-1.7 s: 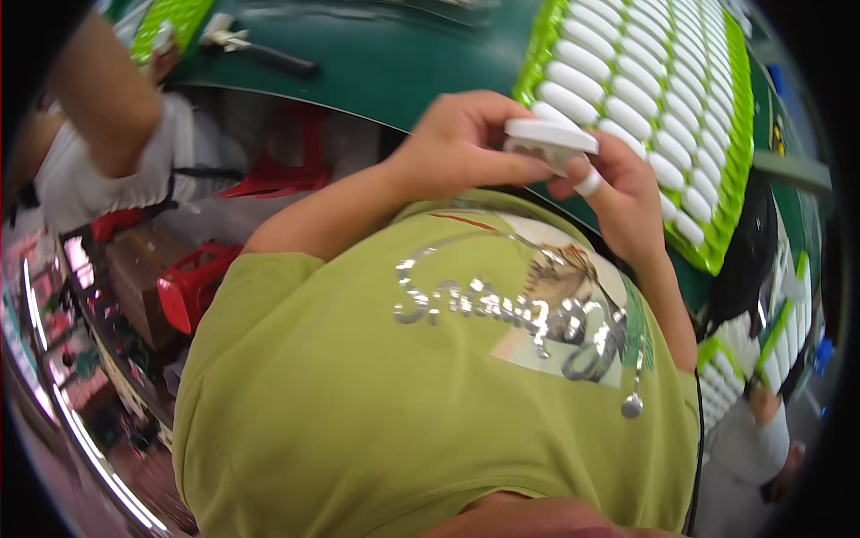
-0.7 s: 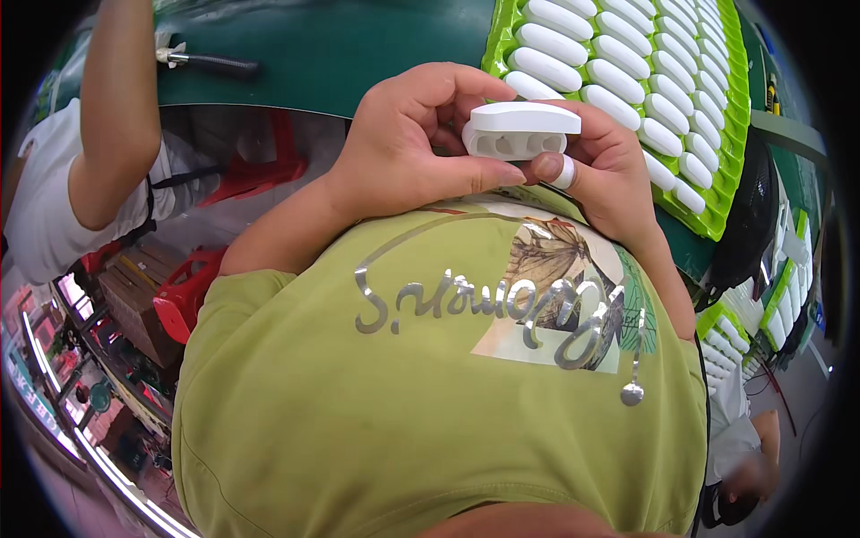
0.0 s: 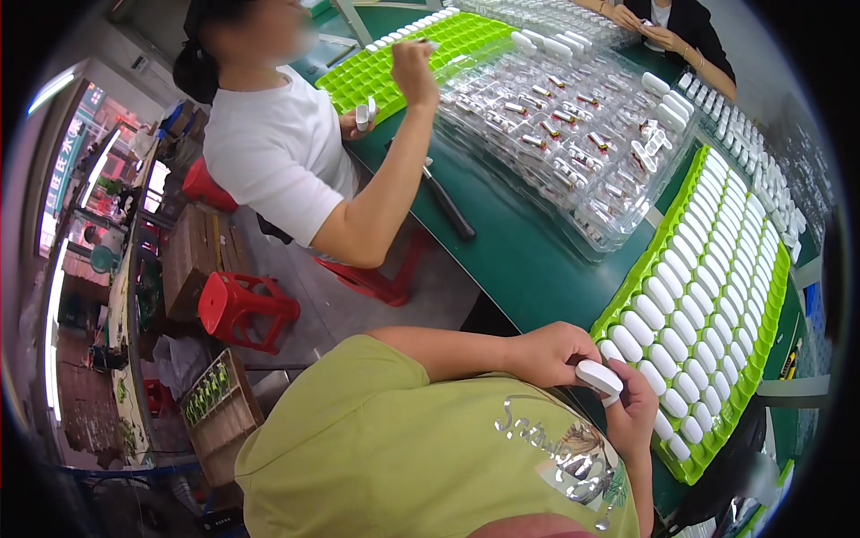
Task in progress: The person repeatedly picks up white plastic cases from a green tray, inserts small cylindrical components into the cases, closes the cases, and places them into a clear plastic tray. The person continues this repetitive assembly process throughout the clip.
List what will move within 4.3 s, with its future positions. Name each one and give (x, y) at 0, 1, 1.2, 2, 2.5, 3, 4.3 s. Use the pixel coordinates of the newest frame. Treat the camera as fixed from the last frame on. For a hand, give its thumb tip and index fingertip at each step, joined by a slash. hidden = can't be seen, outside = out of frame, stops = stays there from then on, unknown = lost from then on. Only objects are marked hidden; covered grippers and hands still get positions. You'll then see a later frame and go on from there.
white earbud case: (599, 379) (596, 392) (598, 395) (582, 396) (597, 388) (593, 399) (593, 395)
left hand: (578, 382)/(594, 371) (578, 396)/(592, 386) (582, 400)/(594, 390) (568, 395)/(582, 388) (572, 409)/(593, 389) stops
right hand: (603, 385)/(607, 365) (604, 399)/(600, 378) (602, 403)/(599, 385) (591, 410)/(591, 390) (599, 399)/(586, 401) (607, 420)/(605, 402) (601, 418)/(602, 404)

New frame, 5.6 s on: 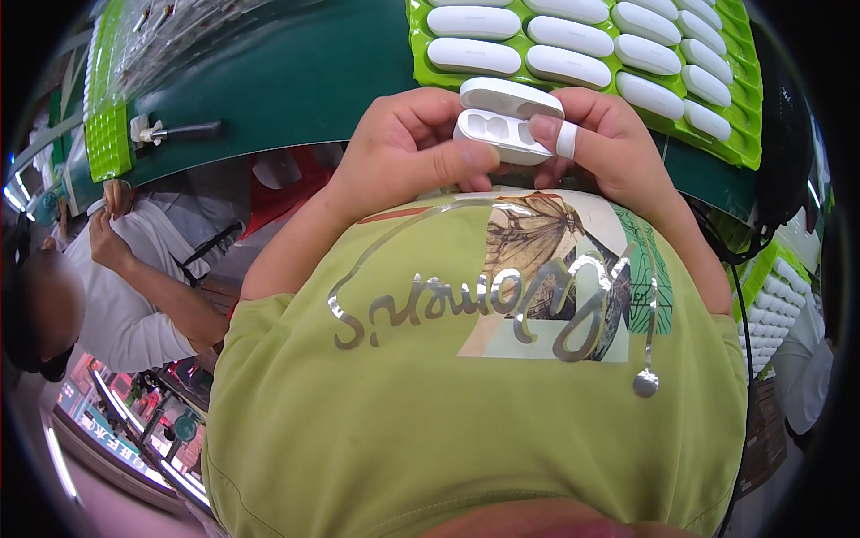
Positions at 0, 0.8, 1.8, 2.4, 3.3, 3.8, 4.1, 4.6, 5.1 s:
white earbud case: (508, 118) (502, 126) (735, 144) (748, 145) stops
left hand: (490, 162)/(502, 125) (487, 155)/(499, 134) (528, 91)/(534, 72) unknown
right hand: (532, 128)/(518, 135) (540, 113)/(514, 109) (734, 158)/(741, 123) unknown

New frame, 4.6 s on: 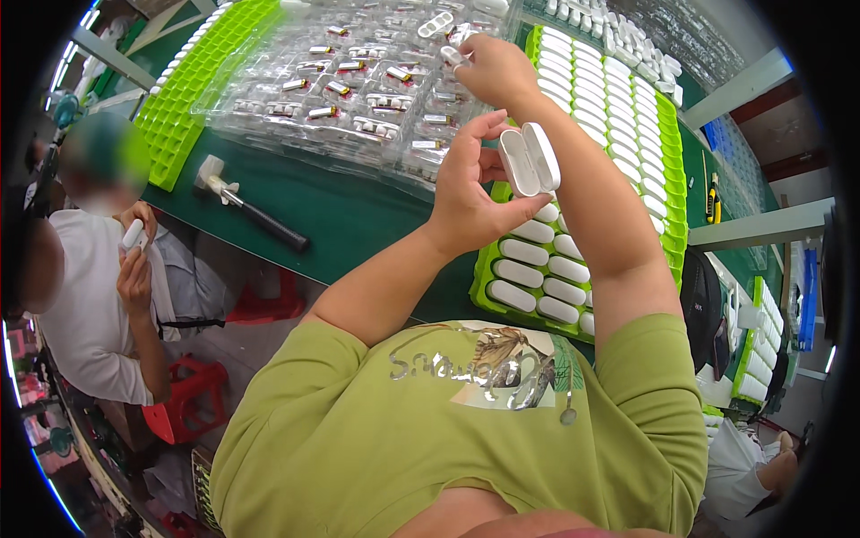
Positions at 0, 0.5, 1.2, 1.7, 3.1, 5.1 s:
white earbud case: (529, 160) (544, 192) (569, 247) (552, 243) (561, 263) (560, 267)
white case insert with battery: (454, 56) (580, 168) (598, 247) (592, 253) (586, 268) (581, 273)
left hand: (541, 204)/(502, 118) (544, 233)/(552, 157) (554, 269)/(579, 223) (543, 276)/(562, 209) (547, 294)/(568, 232) (553, 301)/(564, 238)
right hand: (461, 71)/(467, 52) (580, 185)/(569, 163) (579, 266)/(603, 213) (573, 280)/(600, 222) (571, 290)/(586, 240) (566, 292)/(575, 244)

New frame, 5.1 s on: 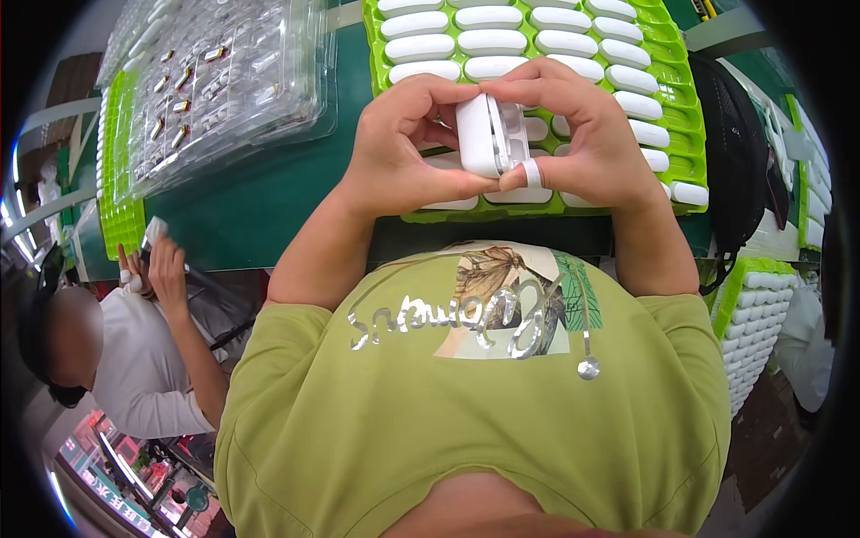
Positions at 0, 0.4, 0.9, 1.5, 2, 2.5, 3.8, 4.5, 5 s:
white earbud case: (484, 136) (485, 137) (488, 126) (471, 85) outside outside (423, 39) (435, 122) (430, 90)
white case insert with battery: (509, 134) (510, 136) (513, 122) hidden hidden hidden (422, 59) hidden hidden
left hand: (501, 183)/(481, 94) (492, 176)/(479, 95) (495, 185)/(476, 83) (483, 115)/(445, 56) outside unknown
right hand: (514, 164)/(490, 96) (517, 165)/(490, 95) (510, 154)/(493, 79) (509, 116)/(502, 69) outside unknown

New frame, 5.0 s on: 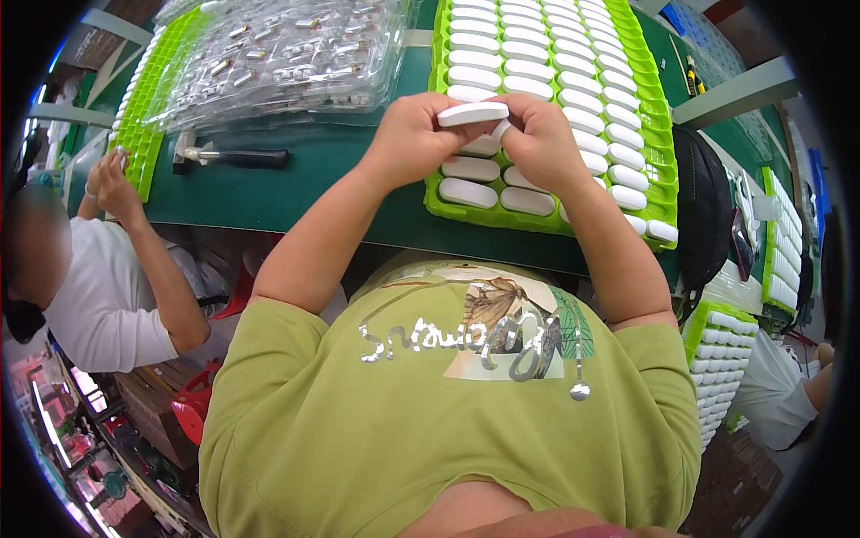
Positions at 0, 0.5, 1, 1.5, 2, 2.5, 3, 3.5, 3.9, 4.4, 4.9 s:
white earbud case: (473, 116) (467, 150) (452, 157) (455, 152) (466, 153) (455, 154) (461, 157) (463, 141) (475, 151) (478, 171) (508, 198)
left hand: (466, 137)/(477, 119) (452, 181)/(447, 138) (441, 186)/(437, 139) (435, 178)/(429, 140) (446, 175)/(441, 145) (451, 182)/(446, 153) (444, 166)/(458, 145) (447, 148)/(457, 132) (466, 178)/(466, 155) (462, 179)/(468, 173) (498, 217)/(496, 194)
right hand: (493, 121)/(481, 114) (493, 155)/(468, 140) (486, 179)/(464, 138) (480, 156)/(460, 135) (477, 158)/(460, 146) (470, 169)/(456, 155) (485, 157)/(467, 136) (478, 150)/(466, 143) (500, 138)/(481, 165) (543, 156)/(504, 154) (521, 211)/(515, 177)

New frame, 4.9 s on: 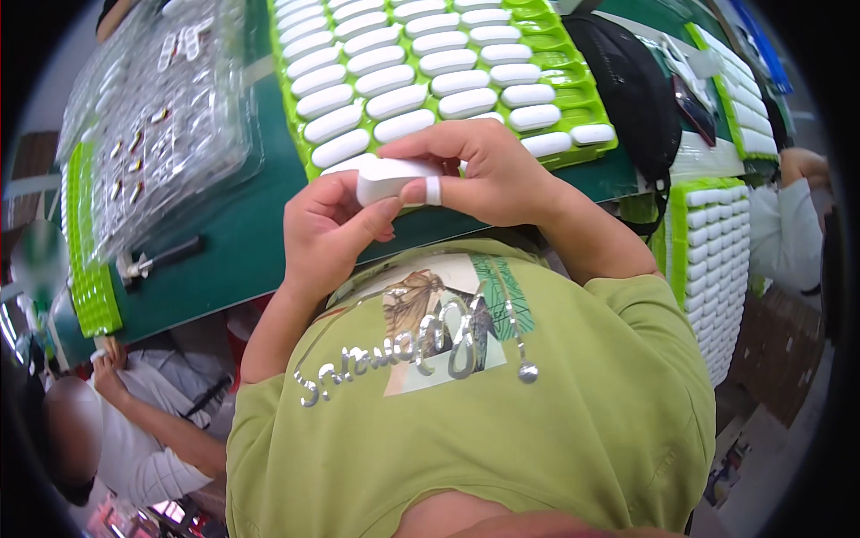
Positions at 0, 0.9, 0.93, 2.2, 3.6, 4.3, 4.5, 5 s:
white earbud case: (396, 182) (579, 113) (579, 114) (583, 124) hidden hidden hidden hidden
white earbud case: hidden outside outside outside (247, 69) (185, 108) (188, 108) (187, 122)
white case insert with battery: hidden (186, 46) (186, 46) (186, 46) (186, 46) (196, 37) (205, 39) (262, 37)
left hand: (393, 206)/(385, 182) (375, 178)/(375, 162) (373, 175)/(373, 160) outside (273, 67)/(244, 57) (302, 101)/(224, 67) (303, 103)/(217, 74) (293, 139)/(270, 59)
right hand: (409, 191)/(391, 157) (596, 118)/(582, 102) (596, 118)/(583, 102) (594, 94)/(591, 88) (303, 74)/(294, 48) (209, 44)/(222, 20) (211, 40)/(224, 21) (319, 26)/(286, 12)

